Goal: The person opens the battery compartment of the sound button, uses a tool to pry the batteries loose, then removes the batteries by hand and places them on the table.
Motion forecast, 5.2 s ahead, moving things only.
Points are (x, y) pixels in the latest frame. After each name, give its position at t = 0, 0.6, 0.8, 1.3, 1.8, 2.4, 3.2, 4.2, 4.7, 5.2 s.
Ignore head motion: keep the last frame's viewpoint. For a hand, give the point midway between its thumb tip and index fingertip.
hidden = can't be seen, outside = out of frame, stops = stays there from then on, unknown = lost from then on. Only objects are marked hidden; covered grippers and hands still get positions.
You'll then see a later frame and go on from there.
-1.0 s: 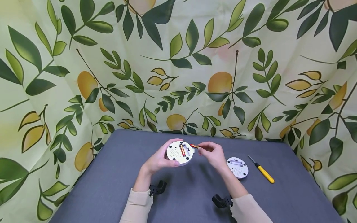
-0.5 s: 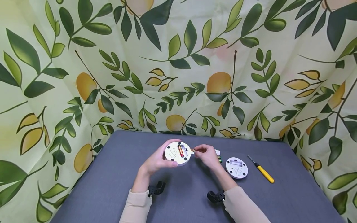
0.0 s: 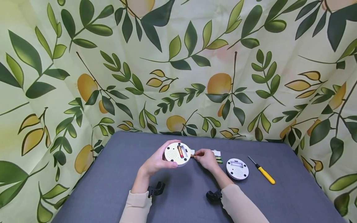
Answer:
red and orange battery: (180, 152) (181, 153) (181, 153) (182, 153) (184, 154) (186, 156) (187, 155) (190, 153) (196, 149) (195, 152)
right hand: (196, 158) (196, 157) (197, 155) (199, 143) (194, 144) (186, 150) (187, 152) (197, 153) (202, 151) (200, 153)

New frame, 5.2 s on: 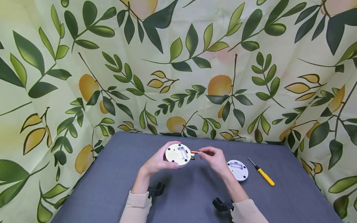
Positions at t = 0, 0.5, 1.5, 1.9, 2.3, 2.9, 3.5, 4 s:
red and orange battery: (195, 152) (193, 159) (193, 161) (192, 163) (192, 163) hidden hidden hidden
left hand: (181, 156) (181, 155) (183, 155) (184, 153) (182, 152) (174, 153) (169, 157) (170, 160)
right hand: (200, 154) (197, 160) (196, 161) (196, 154) (193, 153) (186, 156) (180, 157) (180, 160)

